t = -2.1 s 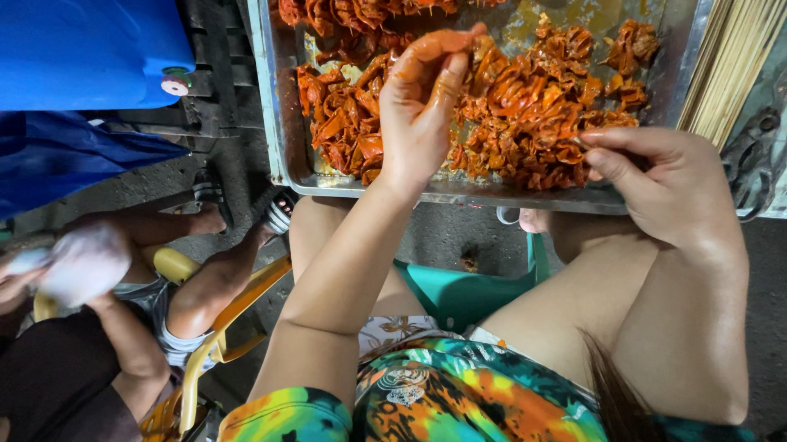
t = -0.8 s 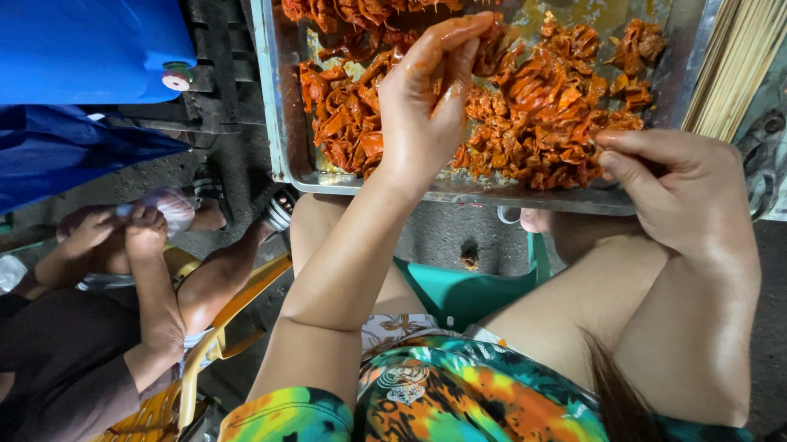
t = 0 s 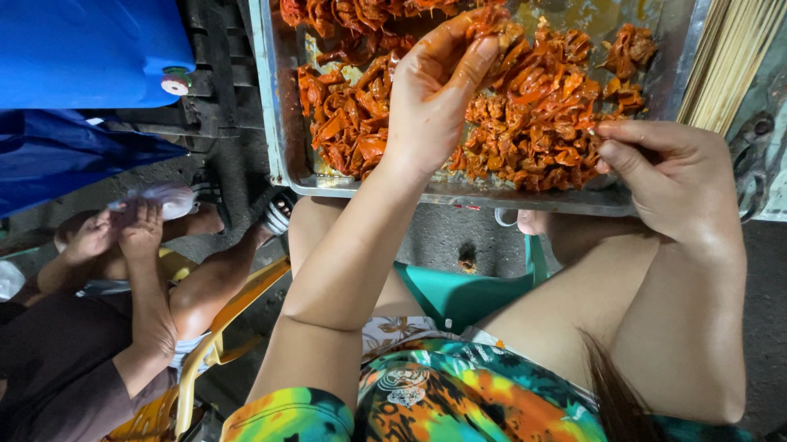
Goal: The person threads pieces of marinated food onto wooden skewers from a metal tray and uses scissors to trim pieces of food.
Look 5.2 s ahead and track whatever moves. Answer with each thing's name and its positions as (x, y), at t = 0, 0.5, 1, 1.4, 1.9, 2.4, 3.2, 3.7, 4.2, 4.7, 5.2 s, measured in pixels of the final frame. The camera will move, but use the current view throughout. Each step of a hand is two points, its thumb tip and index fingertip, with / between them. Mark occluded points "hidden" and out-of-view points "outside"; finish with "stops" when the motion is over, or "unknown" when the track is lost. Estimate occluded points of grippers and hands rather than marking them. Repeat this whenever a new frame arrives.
wooden skewer with marinated meat: (547, 80) (535, 57) (526, 55) (528, 57) (516, 58) (566, 25) outside outside outside outside hidden
wooden skewer: hidden hidden hidden hidden hidden hidden hidden hidden hidden (711, 49) (511, 84)
folded orange meat strip: (497, 29) (494, 17) (486, 18) (488, 13) (476, 19) outside hidden hidden hidden hidden hidden
left hand: (488, 48)/(491, 26) (536, 84)/(523, 20) (519, 62)/(515, 37) (557, 97)/(532, 39) (538, 90)/(521, 45) (493, 131)/(479, 74) (461, 158)/(468, 130) (461, 166)/(463, 148) (388, 107)/(390, 87) (441, 80)/(432, 65) (431, 51)/(433, 47)
right hand: (607, 145)/(606, 129) (603, 138)/(598, 122) (597, 135)/(591, 116) (591, 132)/(588, 122) (583, 139)/(578, 129) (627, 96)/(628, 82) outside (697, 107)/(717, 98) (712, 108)/(719, 106) (705, 70)/(705, 43) (558, 144)/(543, 108)

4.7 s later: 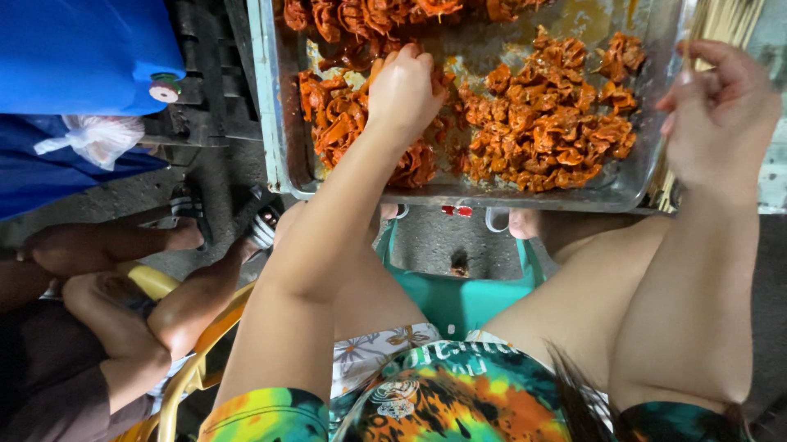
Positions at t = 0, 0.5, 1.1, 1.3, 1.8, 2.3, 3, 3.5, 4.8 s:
wooden skewer: (691, 55) (506, 89) (505, 85) (502, 86) (474, 124) (488, 119) (483, 130) (488, 133) (552, 82)
small orange meat slice: hidden hidden hidden (388, 120) (426, 102) (421, 94) (429, 88) (433, 86) (520, 66)
floppy orange meat piece: (433, 76) (434, 74) (344, 136) hidden hidden hidden hidden hidden hidden
left hand: (435, 88)/(425, 73) (428, 58)/(429, 55) (386, 157)/(385, 134) (379, 137)/(375, 118) (400, 115)/(418, 96) (399, 94)/(409, 85) (409, 95)/(411, 81) (414, 94)/(416, 81) (462, 129)/(455, 122)
right hand: (686, 75)/(685, 50) (553, 145)/(537, 111) (547, 137)/(532, 108) (543, 138)/(529, 110) (526, 168)/(503, 141) (542, 169)/(522, 140) (543, 179)/(521, 150) (548, 178)/(528, 148) (599, 146)/(587, 111)

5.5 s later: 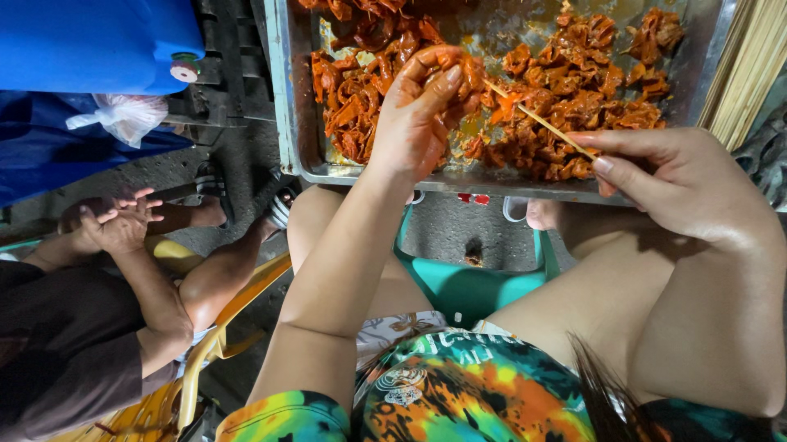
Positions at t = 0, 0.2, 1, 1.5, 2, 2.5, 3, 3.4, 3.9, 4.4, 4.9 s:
wooden skewer: (535, 117) (531, 123) (530, 111) (535, 107) (541, 81) (535, 83) (538, 76) (533, 88) (531, 90) (528, 91) (515, 70)
long orange meat strip: (465, 83) (472, 80) (484, 69) (502, 66) (513, 48) (490, 37) (490, 35) (491, 47) (492, 45) (501, 65) (517, 75)
left hand: (453, 71)/(454, 50) (459, 74)/(460, 56) (462, 61)/(467, 47) (476, 68)/(498, 53) (479, 78)/(494, 57) (457, 49)/(456, 29) (460, 48)/(451, 33) (461, 42)/(470, 10) (462, 45)/(469, 24) (477, 75)/(490, 25) (492, 56)/(508, 24)
right hand: (599, 167)/(576, 137) (598, 170)/(574, 142) (590, 161)/(571, 131) (587, 156)/(567, 122) (598, 148)/(580, 114) (593, 151)/(579, 118) (595, 143)/(585, 109) (603, 153)/(589, 118) (594, 154)/(583, 120) (583, 146)/(573, 118) (563, 133)/(565, 113)

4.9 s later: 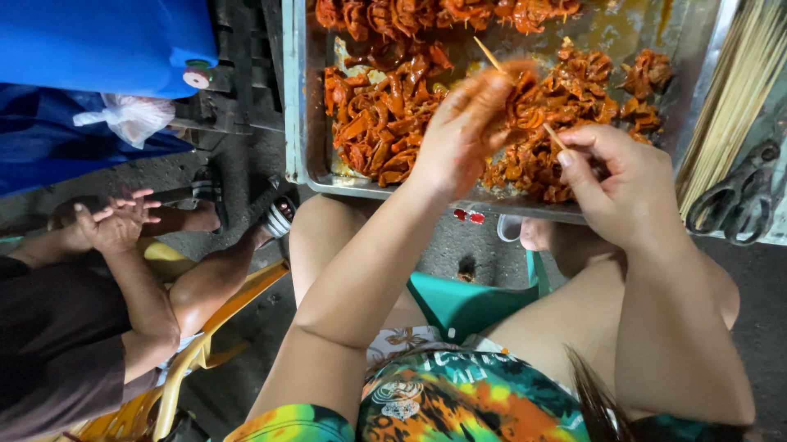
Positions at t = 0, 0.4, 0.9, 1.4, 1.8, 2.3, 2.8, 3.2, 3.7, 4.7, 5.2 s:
wooden skewer: (521, 93) (519, 84) (551, 71) (554, 75) (564, 74) (564, 64) (558, 59) (542, 68) (513, 100) (523, 114) (607, 65)
long orange meat strip: (524, 98) (517, 80) (567, 94) (568, 95) (576, 92) (578, 83) (572, 79) (560, 92) (537, 117) (541, 129) (626, 87)
small orange meat slice: hidden hidden hidden hidden hidden hidden hidden (400, 66) (434, 71) (470, 73) (549, 39)
left hand: (502, 79)/(517, 51) (506, 83)/(525, 65) (406, 118)/(381, 94) (381, 104)/(374, 84) (388, 109)/(394, 85) (371, 133)/(370, 118) (398, 76)/(382, 72) (395, 83)/(391, 54) (431, 80)/(426, 53) (463, 85)/(466, 68) (500, 124)/(509, 101)
right hand: (564, 154)/(566, 136) (577, 151)/(567, 151) (596, 139)/(591, 140) (602, 141)/(597, 144) (607, 136)/(604, 136) (606, 128)/(598, 129) (606, 128)/(601, 130) (596, 135)/(592, 130) (584, 155)/(578, 135) (591, 165)/(586, 143) (668, 136)/(665, 121)

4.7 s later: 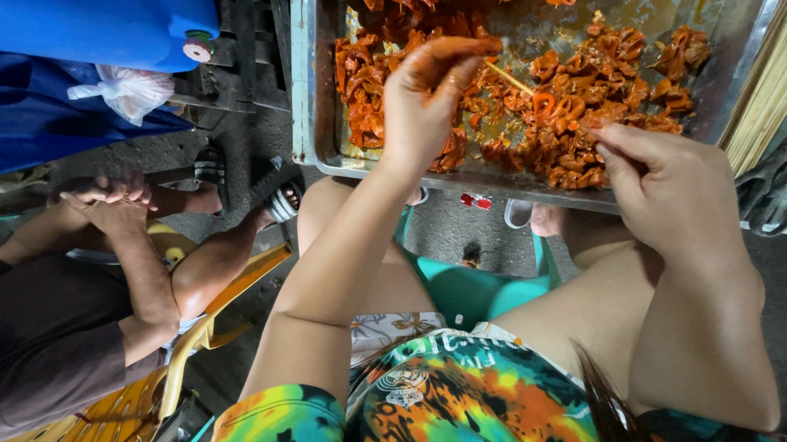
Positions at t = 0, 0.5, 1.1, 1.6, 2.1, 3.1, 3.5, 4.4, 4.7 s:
wooden skewer: (537, 95) (629, 44) (590, 86) (573, 99) (564, 109) (567, 104) (571, 105) (577, 75) (565, 79)
long orange meat strip: (556, 110) (648, 67) (618, 109) (602, 119) (585, 123) (595, 127) (596, 125) (606, 104) (594, 107)
small orange meat slice: (482, 49) (568, 14) (538, 57) (516, 75) (507, 81) (518, 63) (533, 64) hidden hidden
long orange meat strip: hidden (511, 88) (492, 81) (485, 49) (493, 51) (495, 42) (507, 48) (527, 30) (508, 32)
left hand: (474, 62)/(478, 44) (509, 107)/(520, 83) (473, 68)/(489, 44) (461, 43)/(472, 25) (474, 50)/(473, 30) (470, 48)/(468, 23) (493, 45)/(499, 31) (491, 40)/(490, 4) (473, 33)/(468, 19)
right hand: (606, 149)/(602, 127) (690, 121)/(688, 105) (669, 150)/(662, 131) (654, 158)/(647, 138) (642, 158)/(636, 139) (645, 164)/(640, 146) (648, 165)/(644, 146) (646, 150)/(640, 135) (638, 149)/(636, 133)

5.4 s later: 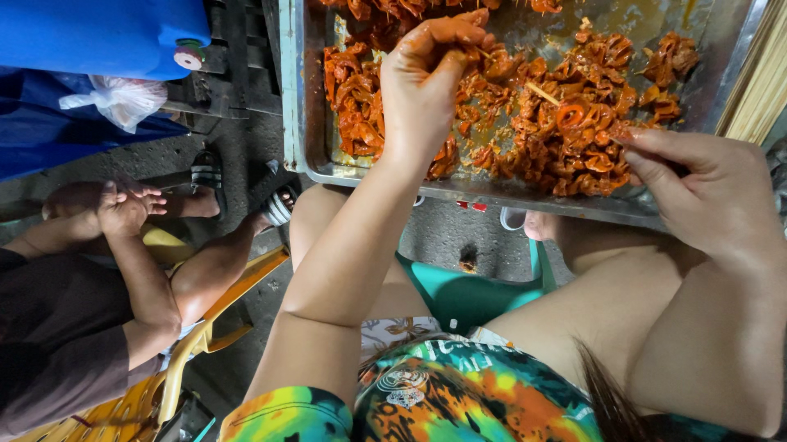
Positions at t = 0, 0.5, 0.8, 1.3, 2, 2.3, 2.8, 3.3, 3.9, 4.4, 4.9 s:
wooden skewer: (553, 101) (558, 103) (558, 105) (538, 83) (566, 59) (590, 55) (534, 77) (523, 102) (572, 80) (610, 77) (561, 114)
long orange meat strip: (582, 119) (584, 120) (579, 119) (567, 107) (590, 85) (610, 77) (565, 105) (549, 119) (602, 100) (632, 97) (595, 132)
long orange meat strip: (489, 61) (497, 64) (504, 74) (536, 78) (557, 57) (577, 48) (529, 79) (513, 96) (561, 73) (597, 64) (555, 111)
thin orange meat slice: hidden hidden hidden hidden hidden (360, 104) (407, 91) (444, 76) (530, 47) (558, 47) (520, 92)
orange meat strip: hidden hidden hidden hidden hidden hidden hidden hidden hidden (495, 138) (463, 88)
left hand: (463, 49)/(478, 38) (466, 60)/(484, 23) (472, 90)/(499, 24) (527, 85)/(504, 23) (474, 130)/(477, 100) (373, 105)/(369, 87) (403, 88)/(399, 69) (442, 69)/(436, 47) (499, 121)/(491, 70) (497, 151)/(505, 136) (453, 87)/(452, 69)
right hand: (636, 157)/(634, 142) (639, 155)/(637, 134) (634, 157)/(634, 135) (615, 150)/(604, 128) (630, 127)/(624, 118) (645, 123)/(642, 114) (611, 143)/(606, 131) (600, 152)/(599, 135) (647, 142)/(643, 126) (673, 139)/(669, 123) (648, 162)/(640, 146)

